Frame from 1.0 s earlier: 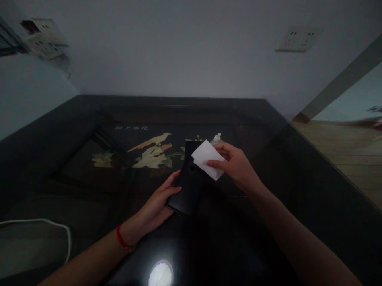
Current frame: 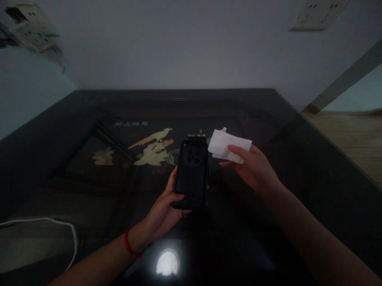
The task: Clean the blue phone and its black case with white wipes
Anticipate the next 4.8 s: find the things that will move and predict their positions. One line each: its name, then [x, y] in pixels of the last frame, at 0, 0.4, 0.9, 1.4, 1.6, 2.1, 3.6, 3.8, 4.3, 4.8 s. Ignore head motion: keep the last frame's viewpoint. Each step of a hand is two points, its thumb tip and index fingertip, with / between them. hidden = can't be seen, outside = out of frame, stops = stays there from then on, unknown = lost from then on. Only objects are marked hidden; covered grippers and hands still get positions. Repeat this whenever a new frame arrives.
black phone case: [192, 175] [197, 188] [196, 187] [194, 179] [193, 177] [181, 170] hidden hidden [187, 173] [176, 168]
white wipe: [229, 146] [210, 160] [200, 172] [187, 201] [188, 190] [195, 205] [185, 216] [191, 208] [193, 190] [193, 207]
left hand: [185, 195]/[180, 166] [187, 201]/[189, 170] [186, 198]/[197, 178] [168, 177]/[191, 184] [170, 175]/[191, 179] [166, 171]/[189, 174] unknown
right hand: [227, 145]/[224, 140] [217, 164]/[202, 153] [208, 172]/[195, 164] [192, 202]/[180, 194] [193, 194]/[182, 184] [196, 207]/[189, 204] [185, 218]/[175, 209] [193, 209]/[184, 203] [199, 191]/[188, 184] [192, 207]/[187, 204]

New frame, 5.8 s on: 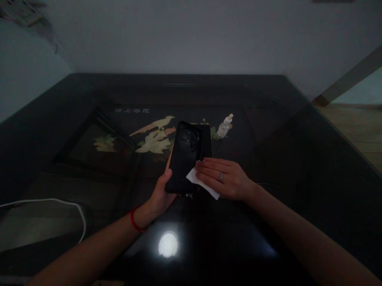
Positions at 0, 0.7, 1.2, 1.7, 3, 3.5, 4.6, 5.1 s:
black phone case: [185, 157] [195, 172] [197, 172] [189, 162] [195, 171] [192, 165] [196, 177] [196, 178]
white wipe: [203, 180] [211, 154] [219, 149] [219, 153] [219, 152] [213, 169] [212, 151] [210, 154]
left hand: [173, 167]/[187, 160] [179, 175]/[196, 162] [180, 174]/[192, 157] [174, 173]/[185, 152] [179, 178]/[190, 156] [175, 172]/[193, 159] [182, 180]/[194, 160] [181, 179]/[202, 168]
right hand: [204, 182]/[197, 179] [217, 157]/[203, 151] [222, 153]/[210, 145] [221, 155]/[209, 146] [219, 160]/[208, 148] [213, 174]/[204, 164] [216, 152]/[205, 144] [212, 158]/[200, 150]

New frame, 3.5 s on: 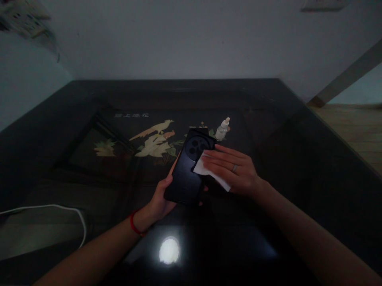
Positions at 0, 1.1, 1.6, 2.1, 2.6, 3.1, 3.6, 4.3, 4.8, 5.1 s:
black phone case: [190, 167] [195, 179] [195, 181] [191, 171] [185, 163] [189, 165] [193, 176] [192, 171] [192, 168] [197, 173]
white wipe: [211, 171] [210, 153] [208, 156] [179, 210] [193, 211] [202, 195] [223, 155] [216, 154] [216, 158] [226, 144]
left hand: [174, 175]/[192, 161] [181, 182]/[193, 163] [180, 182]/[200, 170] [168, 171]/[183, 188] [166, 164]/[190, 168] [174, 167]/[189, 162] [178, 173]/[200, 169] [177, 173]/[194, 162] [178, 180]/[182, 156] [179, 177]/[198, 165]
right hand: [211, 176]/[202, 166] [213, 154]/[203, 147] [210, 160]/[198, 152] [183, 206]/[172, 199] [194, 208]/[184, 204] [198, 189]/[196, 190] [224, 156]/[215, 153] [218, 155]/[206, 152] [218, 159]/[207, 154] [229, 148]/[215, 137]

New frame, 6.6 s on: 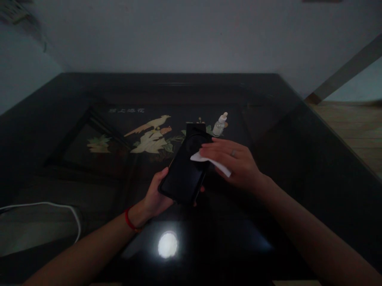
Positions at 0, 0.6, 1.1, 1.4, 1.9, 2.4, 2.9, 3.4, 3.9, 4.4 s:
black phone case: [186, 168] [188, 162] [190, 180] [190, 180] [192, 172] [192, 170] [186, 174] [180, 162] [187, 169] [178, 174]
white wipe: [211, 162] [203, 162] [210, 156] [209, 157] [213, 151] [231, 136] [207, 152] [209, 156] [201, 180] [199, 172]
left hand: [169, 167]/[195, 170] [175, 176]/[179, 152] [168, 166]/[202, 181] [170, 169]/[202, 183] [176, 185]/[187, 155] [174, 182]/[189, 157] [166, 168]/[198, 176] [163, 162]/[189, 161] [185, 198]/[183, 149] [175, 167]/[178, 151]
right hand: [211, 163]/[197, 157] [204, 165]/[193, 161] [211, 157]/[200, 156] [208, 162]/[198, 159] [213, 149]/[204, 142] [226, 142]/[210, 137] [209, 158]/[191, 151] [212, 159]/[197, 152] [201, 184]/[180, 171] [201, 172]/[187, 160]

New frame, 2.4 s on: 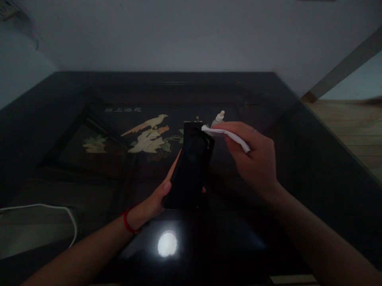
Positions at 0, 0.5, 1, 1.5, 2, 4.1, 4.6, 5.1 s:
black phone case: [190, 169] [183, 173] [178, 162] [184, 169] [176, 174] [185, 194] [185, 199] hidden
white wipe: [228, 135] [204, 151] [206, 155] [198, 179] [196, 171] [215, 146] [203, 157] [197, 172]
left hand: [171, 181]/[186, 156] [163, 167]/[195, 175] [160, 162]/[187, 160] [182, 198]/[181, 149] [173, 167]/[175, 151] [171, 171]/[206, 180] [174, 172]/[207, 183] unknown
right hand: [222, 141]/[207, 136] [206, 157]/[188, 150] [209, 158]/[194, 151] [197, 182]/[177, 171] [198, 171]/[183, 159] [214, 150]/[200, 143] [206, 159]/[192, 155] [195, 171]/[183, 168]

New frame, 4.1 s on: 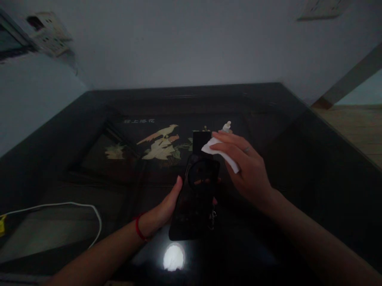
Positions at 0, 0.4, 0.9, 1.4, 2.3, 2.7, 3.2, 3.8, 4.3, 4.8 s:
black phone case: [194, 197] [194, 202] hidden hidden [192, 198] [183, 182] [191, 196] [185, 181] [191, 194] [191, 192]
white wipe: [221, 153] [210, 162] [205, 176] [206, 178] [194, 178] [204, 179] [211, 160] [224, 149] [200, 169] [203, 164]
right hand: [220, 157]/[208, 150] [213, 165]/[200, 161] [203, 175]/[193, 172] [203, 175]/[194, 173] [199, 184]/[183, 176] [209, 181]/[194, 181] [214, 166]/[197, 158] [222, 146]/[217, 143] [204, 177]/[189, 165] [205, 172]/[194, 159]

